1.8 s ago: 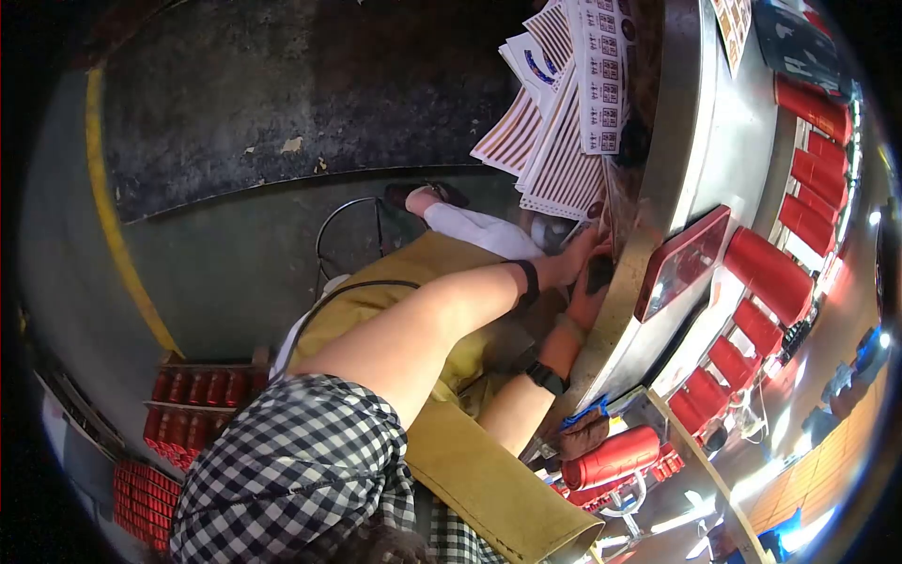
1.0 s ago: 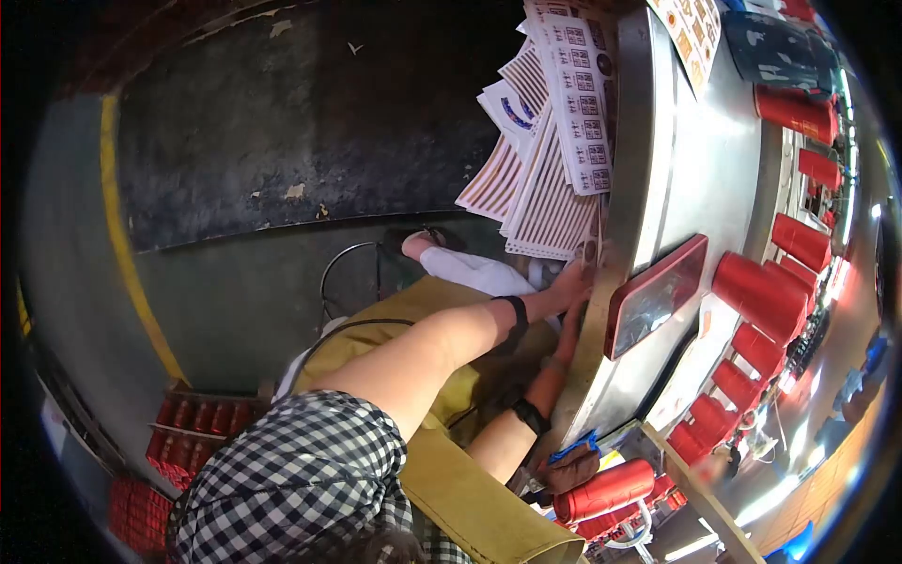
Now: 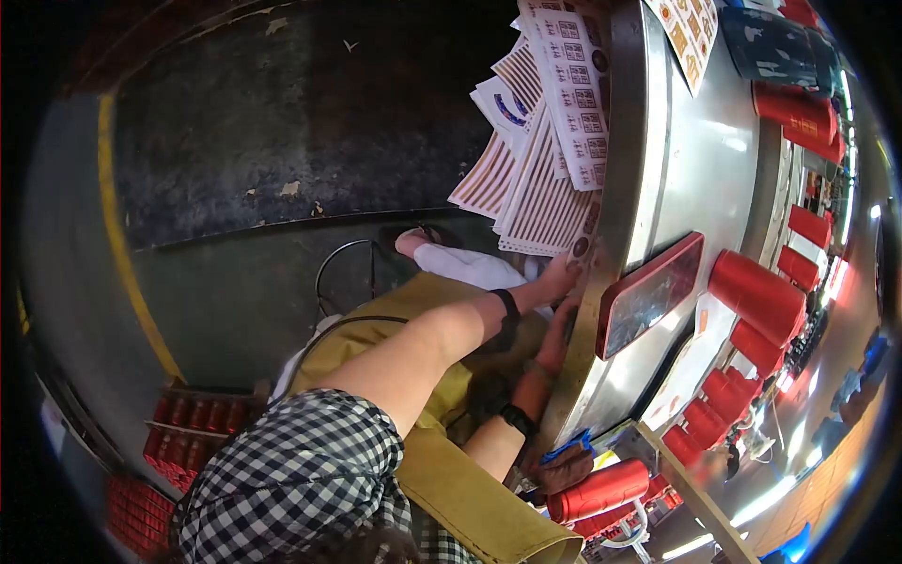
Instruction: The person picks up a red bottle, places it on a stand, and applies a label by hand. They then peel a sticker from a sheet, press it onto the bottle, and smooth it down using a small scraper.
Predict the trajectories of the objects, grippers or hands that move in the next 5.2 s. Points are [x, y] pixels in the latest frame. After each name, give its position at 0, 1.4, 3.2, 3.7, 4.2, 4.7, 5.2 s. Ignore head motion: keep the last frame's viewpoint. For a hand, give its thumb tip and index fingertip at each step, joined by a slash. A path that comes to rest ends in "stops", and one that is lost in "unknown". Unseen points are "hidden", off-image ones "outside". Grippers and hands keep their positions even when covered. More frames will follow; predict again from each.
large sheet of gold decals: [586, 228] [557, 287] [298, 481] outside outside [567, 531] [580, 527]
left hand: [579, 268]/[587, 259] [509, 341]/[512, 327] unknown
right hand: [593, 322]/[595, 301] [567, 344]/[574, 313] [507, 459]/[491, 410] outside/[509, 549] outside [555, 524]/[561, 518] [574, 540]/[574, 530]

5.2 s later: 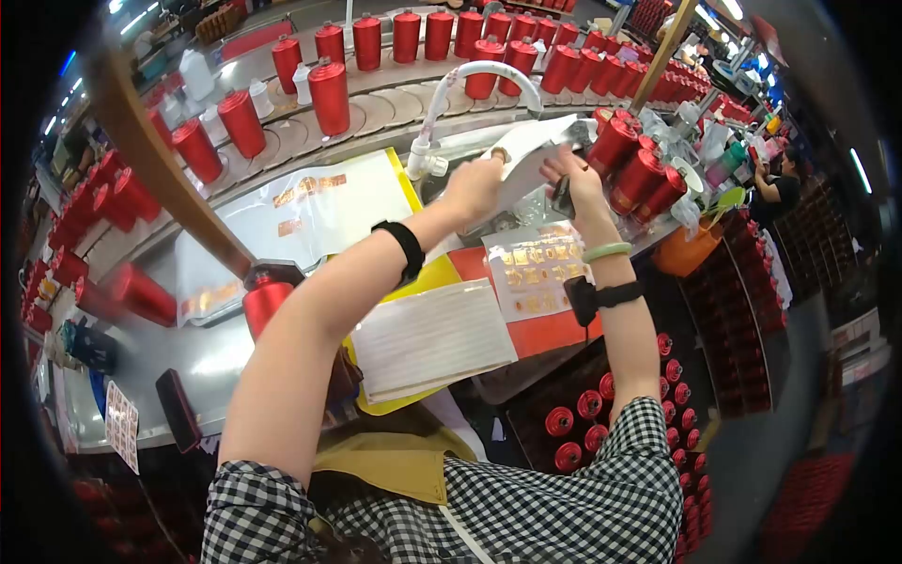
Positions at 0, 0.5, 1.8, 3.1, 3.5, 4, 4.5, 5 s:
large sheet of gold decals: [524, 158] [493, 173] [483, 170] hidden hidden hidden hidden [464, 183]
bunch of narrow decal strips: hidden hidden hidden [184, 421] [182, 420] [176, 429] [171, 523] [132, 402]
left hand: [491, 184]/[495, 166] [463, 180]/[455, 173] [219, 482]/[212, 474] [171, 429]/[183, 423] [169, 431]/[179, 422] [179, 416]/[181, 417] [187, 530]/[183, 522] [150, 403]/[157, 390]
right hand: [557, 150]/[553, 152] [495, 215]/[492, 153] [514, 218]/[509, 206] [509, 178]/[515, 166] [528, 177]/[530, 164] [490, 196]/[489, 173] [414, 195]/[415, 172] [303, 315]/[291, 296]

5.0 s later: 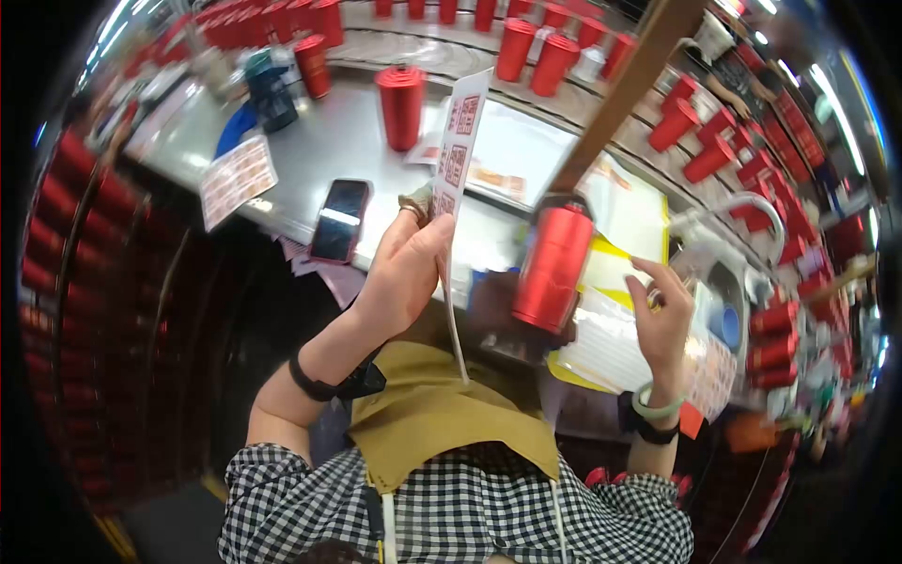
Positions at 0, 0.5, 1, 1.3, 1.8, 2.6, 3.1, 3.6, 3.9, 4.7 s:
bunch of narrow decal strips: [451, 204] [670, 250] [691, 291] [683, 297] [688, 302] [681, 301] [646, 257] [320, 282] [258, 314] hidden
single narrow decal strip: hidden hidden hidden hidden hidden [753, 315] [784, 326] [704, 277] [680, 282] [700, 283]
small dark scraper: hidden [702, 319] [702, 334] [702, 336] [699, 354] [713, 339] hidden hidden hidden hidden
left hand: [440, 219]/[454, 215] [686, 268]/[668, 241] [712, 307]/[694, 277] [699, 302]/[689, 293] [703, 303]/[692, 292] [689, 333]/[687, 297] [662, 293]/[649, 263] [272, 234]/[302, 218] [228, 318]/[232, 305] [300, 259]/[303, 256]
right hand: [631, 282]/[637, 263] [670, 307]/[681, 284] [678, 325]/[682, 302] [680, 325]/[677, 307] [688, 326]/[681, 308] [726, 297]/[713, 286] [795, 288]/[796, 279] [710, 272]/[705, 267] [678, 264]/[674, 256] [731, 318]/[730, 312]

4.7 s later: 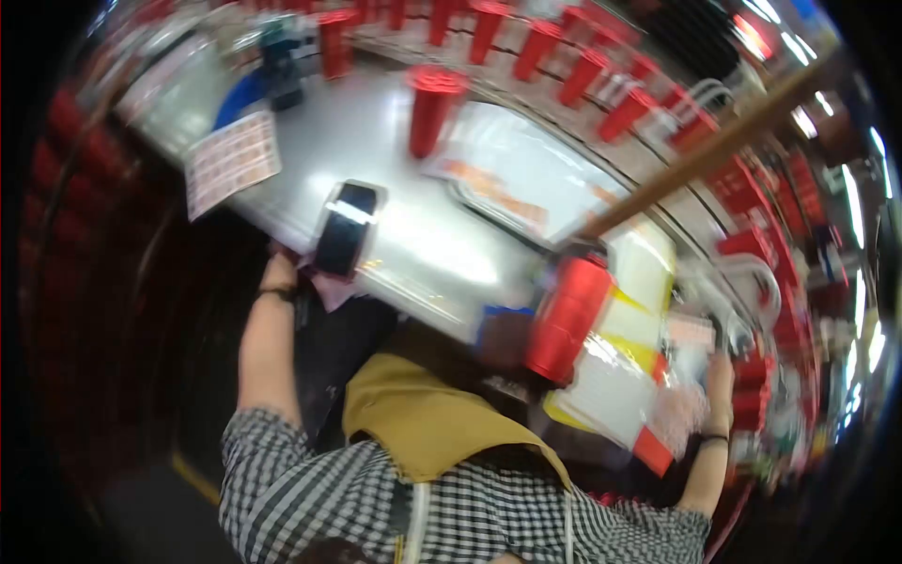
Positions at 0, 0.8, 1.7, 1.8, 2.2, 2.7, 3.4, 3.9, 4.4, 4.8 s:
white backing paper strip: [630, 321] [630, 321] [630, 321] [630, 321] [630, 321] [621, 314] [704, 485] hidden hidden hidden
left hand: [290, 248]/[293, 245] [299, 340]/[285, 325] [307, 341]/[313, 339] [319, 351]/[326, 351] [466, 368]/[465, 322] [558, 375]/[577, 300] [550, 372]/[571, 301] [549, 372]/[570, 302] [552, 374]/[562, 305] [539, 363]/[560, 305]
right hand: [711, 364]/[711, 358] [701, 313]/[696, 301] [704, 355]/[696, 345] [698, 368]/[689, 361] [681, 338]/[682, 328] [649, 328]/[665, 321] [706, 498]/[710, 504] [669, 467]/[672, 481] [691, 395]/[690, 383] [692, 383]/[696, 379]

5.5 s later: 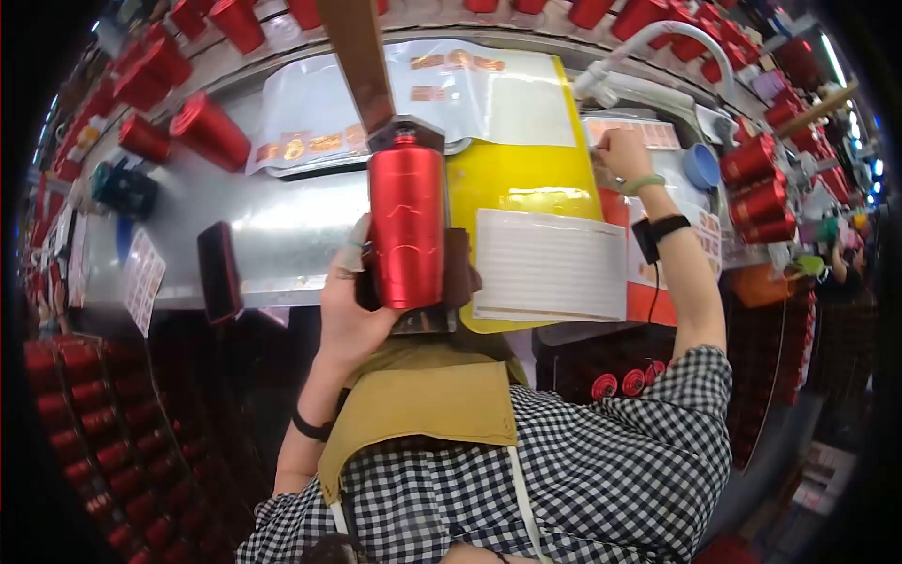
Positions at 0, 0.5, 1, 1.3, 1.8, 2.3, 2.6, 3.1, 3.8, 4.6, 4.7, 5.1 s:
red bottle: [407, 226] [424, 227] [432, 231] stops
gold character decal: [603, 169] [475, 184] [429, 193] stops
small dark scraper: hidden [549, 166] [476, 154] [473, 156] [473, 155] [475, 154] [475, 154] [473, 153] [496, 141] [481, 192] [483, 193] [481, 207]
left hand: [415, 292]/[372, 218] [426, 302]/[380, 204] [427, 219]/[399, 168] [429, 219]/[395, 168] [403, 202]/[391, 169] [424, 222]/[395, 171] [428, 221]/[395, 171] [422, 217]/[393, 171] [420, 214]/[392, 169] [411, 179]/[390, 152] [410, 179]/[390, 151] [406, 171]/[390, 148]
right hand: [597, 152]/[602, 149] [493, 172]/[490, 159] [430, 162]/[428, 148] [427, 161]/[424, 152] [424, 158]/[421, 145] [425, 157]/[423, 144] [424, 158]/[422, 145] [422, 157]/[421, 145] [448, 130]/[449, 116] [428, 183]/[450, 150] [428, 185]/[451, 151] [447, 163]/[449, 147]

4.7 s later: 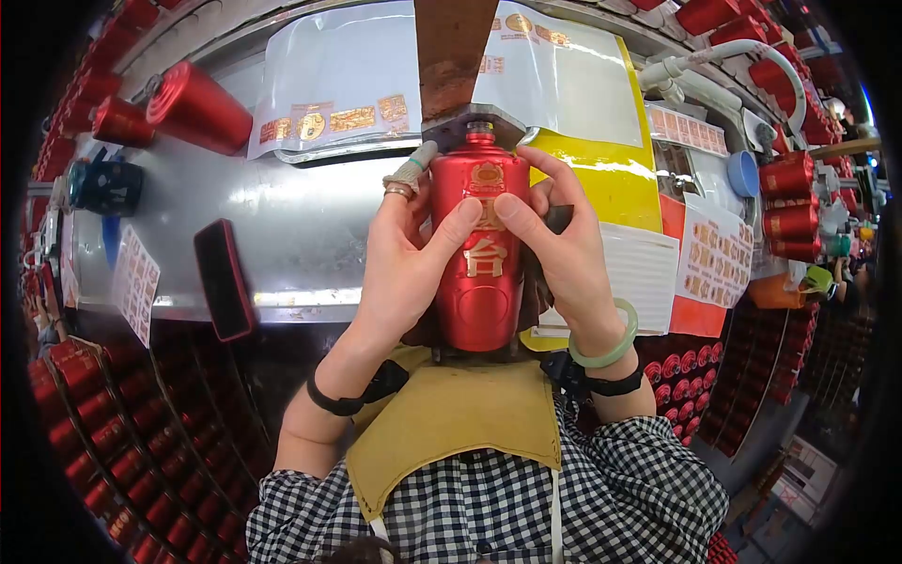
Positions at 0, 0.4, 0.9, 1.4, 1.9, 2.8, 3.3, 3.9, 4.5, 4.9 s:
small dark scraper: [558, 223] [554, 240] [556, 222] [556, 222] [557, 221] [532, 146] [538, 236] [515, 252] [552, 249] [562, 237]
left hand: [474, 204]/[437, 149] [470, 194]/[437, 146] [466, 193]/[434, 145] [472, 203]/[435, 146] [472, 203]/[437, 148] [475, 219]/[442, 156] [515, 274]/[457, 177] [455, 237]/[442, 175] [463, 244]/[446, 182] [463, 241]/[451, 184]
right hand: [494, 210]/[517, 158] [520, 184]/[515, 152] [494, 204]/[513, 153] [495, 207]/[514, 158] [499, 198]/[511, 152] [542, 152]/[521, 124] [550, 231]/[537, 206] [552, 250]/[538, 238] [509, 251]/[526, 189] [520, 240]/[525, 184]

